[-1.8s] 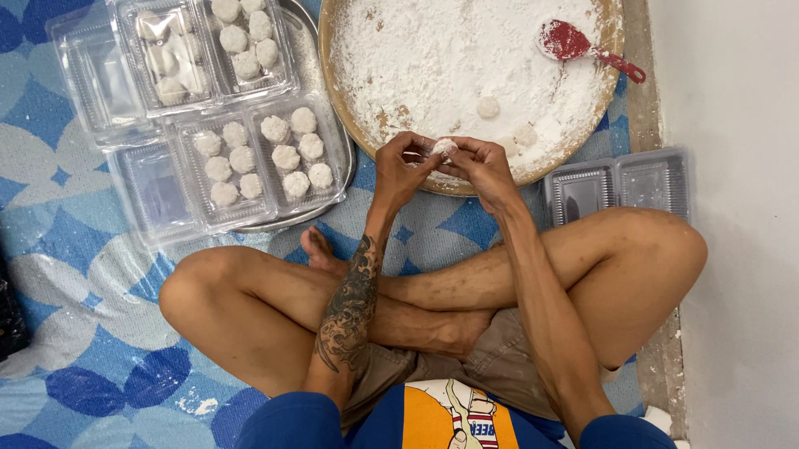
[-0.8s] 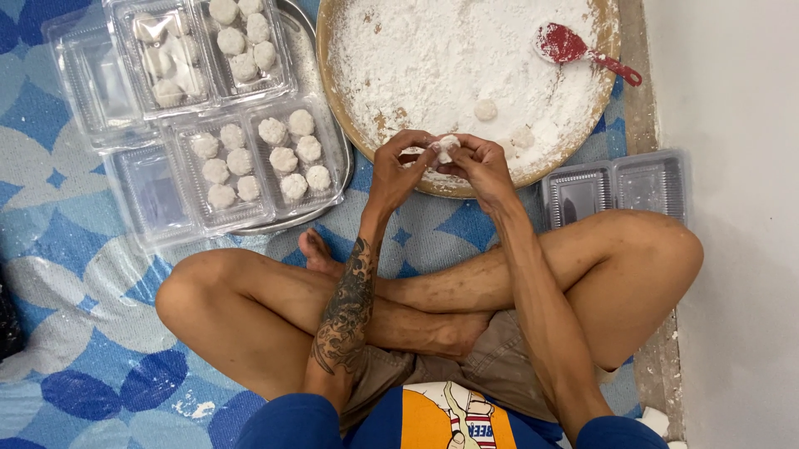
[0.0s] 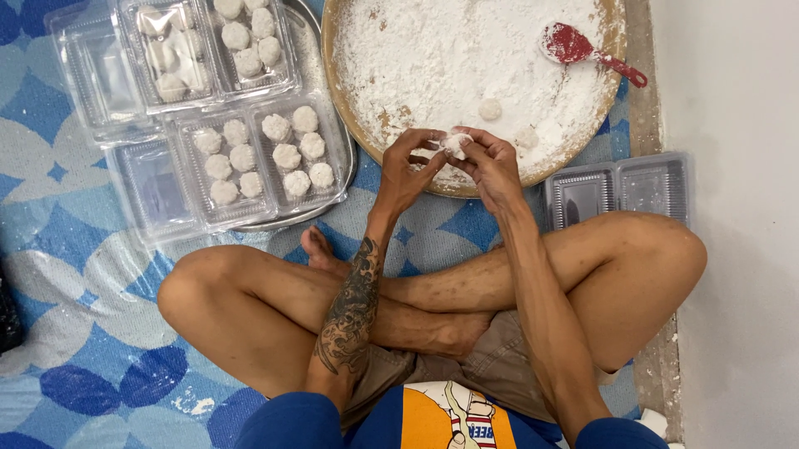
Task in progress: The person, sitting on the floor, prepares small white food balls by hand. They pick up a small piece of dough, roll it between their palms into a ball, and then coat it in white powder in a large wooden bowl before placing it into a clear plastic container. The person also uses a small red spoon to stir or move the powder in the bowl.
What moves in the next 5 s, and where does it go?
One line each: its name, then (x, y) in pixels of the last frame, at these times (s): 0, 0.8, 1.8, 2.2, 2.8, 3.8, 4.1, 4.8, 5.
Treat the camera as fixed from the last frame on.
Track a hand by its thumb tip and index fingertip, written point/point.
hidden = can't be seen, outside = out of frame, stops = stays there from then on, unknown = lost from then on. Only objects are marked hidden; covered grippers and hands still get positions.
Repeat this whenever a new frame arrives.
right hand: (461, 141)/(454, 130) (442, 159)/(444, 141) (450, 151)/(453, 140) (449, 158)/(451, 139) (456, 152)/(456, 137) (439, 166)/(449, 142) (446, 155)/(448, 147) (451, 151)/(451, 141) (460, 148)/(460, 138)

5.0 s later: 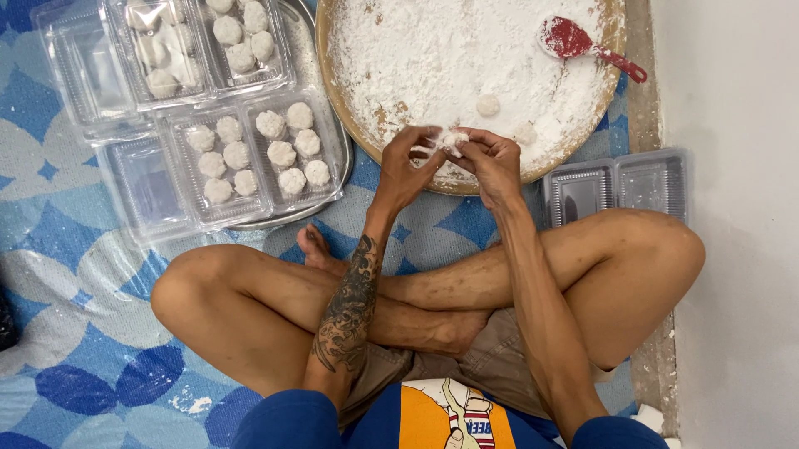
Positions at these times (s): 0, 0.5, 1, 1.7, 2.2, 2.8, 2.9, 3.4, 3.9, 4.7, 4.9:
right hand: (459, 144)/(459, 134) (448, 151)/(451, 137) (445, 153)/(441, 139) (453, 151)/(445, 139) (453, 147)/(451, 139) (452, 143)/(454, 130) (450, 145)/(450, 133) (444, 151)/(448, 139) (453, 146)/(453, 140) (446, 148)/(454, 131) (436, 147)/(447, 136)

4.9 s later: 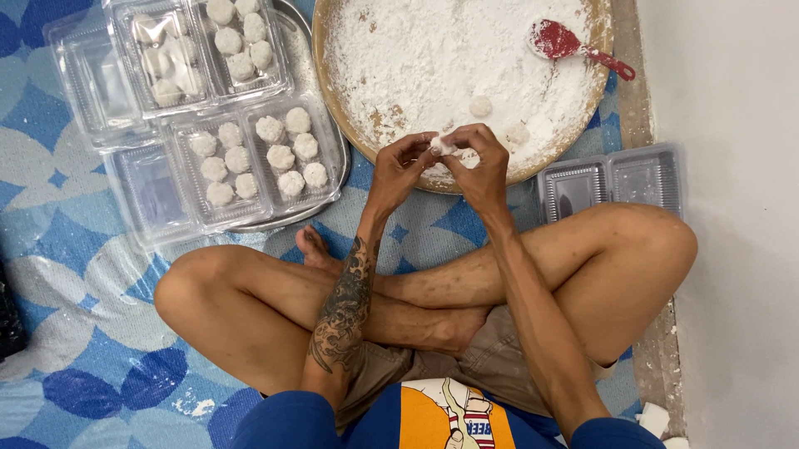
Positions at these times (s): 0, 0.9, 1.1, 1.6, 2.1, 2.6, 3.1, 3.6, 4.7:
left hand: (438, 151)/(435, 136) (445, 152)/(438, 138) (440, 144)/(436, 132) (437, 144)/(434, 134) (436, 142)/(431, 134) (436, 146)/(430, 138) (437, 141)/(431, 130) (434, 141)/(429, 134) (432, 141)/(424, 122)
right hand: (431, 150)/(441, 140) (448, 144)/(457, 133) (443, 142)/(450, 131) (443, 142)/(448, 128) (447, 140)/(454, 128) (447, 139)/(453, 128) (440, 139)/(445, 126) stops

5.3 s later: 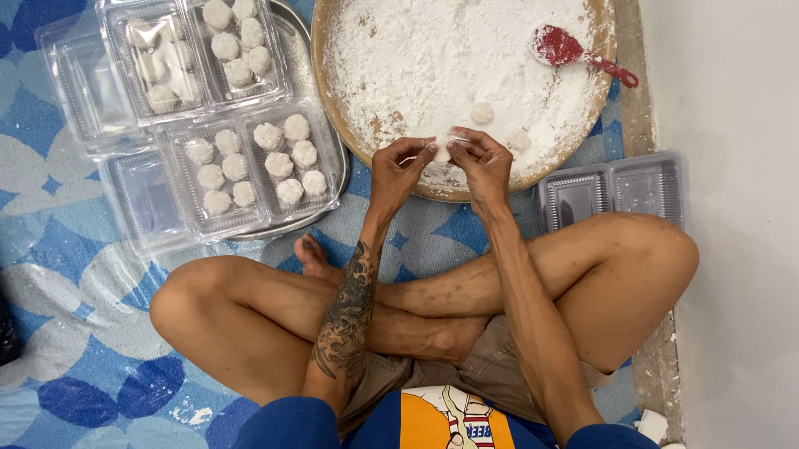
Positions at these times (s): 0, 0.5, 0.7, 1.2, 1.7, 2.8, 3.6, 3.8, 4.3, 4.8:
left hand: (437, 148)/(435, 143) (443, 151)/(437, 141) (430, 142)/(426, 124) (433, 145)/(432, 138) (433, 145)/(432, 141) (436, 147)/(435, 135) (426, 143)/(426, 131) (432, 153)/(427, 132) (436, 156)/(432, 138) (443, 166)/(443, 152)
right hand: (447, 144)/(454, 130) (448, 143)/(455, 132) (435, 148)/(439, 131) (436, 150)/(443, 134) (443, 148)/(451, 138) (444, 148)/(453, 135) (433, 153)/(442, 134) (441, 146)/(450, 134) (438, 158)/(447, 142) (447, 162)/(452, 148)

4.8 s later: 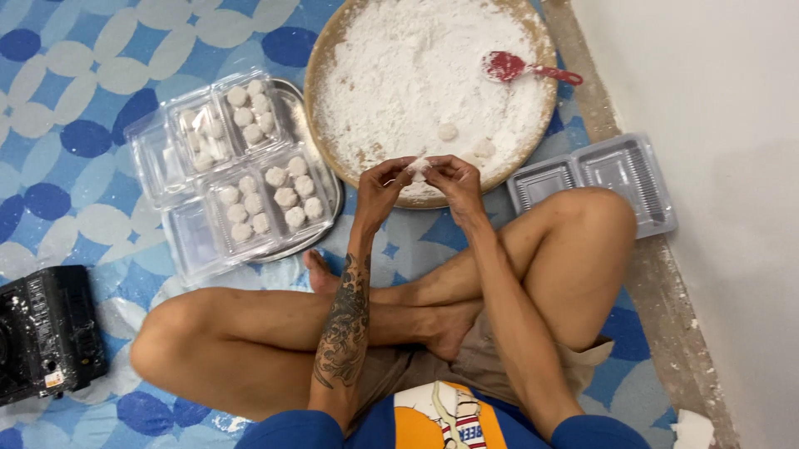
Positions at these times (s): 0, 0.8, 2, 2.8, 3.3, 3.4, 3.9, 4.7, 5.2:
white dough ball: (418, 166) (417, 152) hidden (420, 189) (424, 183) (422, 185) (412, 174) (396, 155) (407, 150)
white dough ball: (483, 148) (483, 148) (483, 148) (483, 148) (477, 160) (477, 161) (493, 136) (442, 143) (417, 148)
left hand: (414, 170)/(413, 159) (411, 161)/(411, 142) (344, 148)/(366, 125) (383, 185)/(385, 176) (424, 193)/(421, 180) (425, 194)/(423, 183) (466, 185)/(462, 165) (403, 158)/(397, 151) (402, 143)/(413, 138)
right hand: (422, 168)/(426, 157) (417, 155)/(422, 144) (352, 158)/(358, 102) (489, 110)/(492, 98) (488, 164)/(478, 151) (488, 163)/(480, 154) (491, 160)/(494, 142) (443, 159)/(439, 141) (425, 155)/(427, 141)

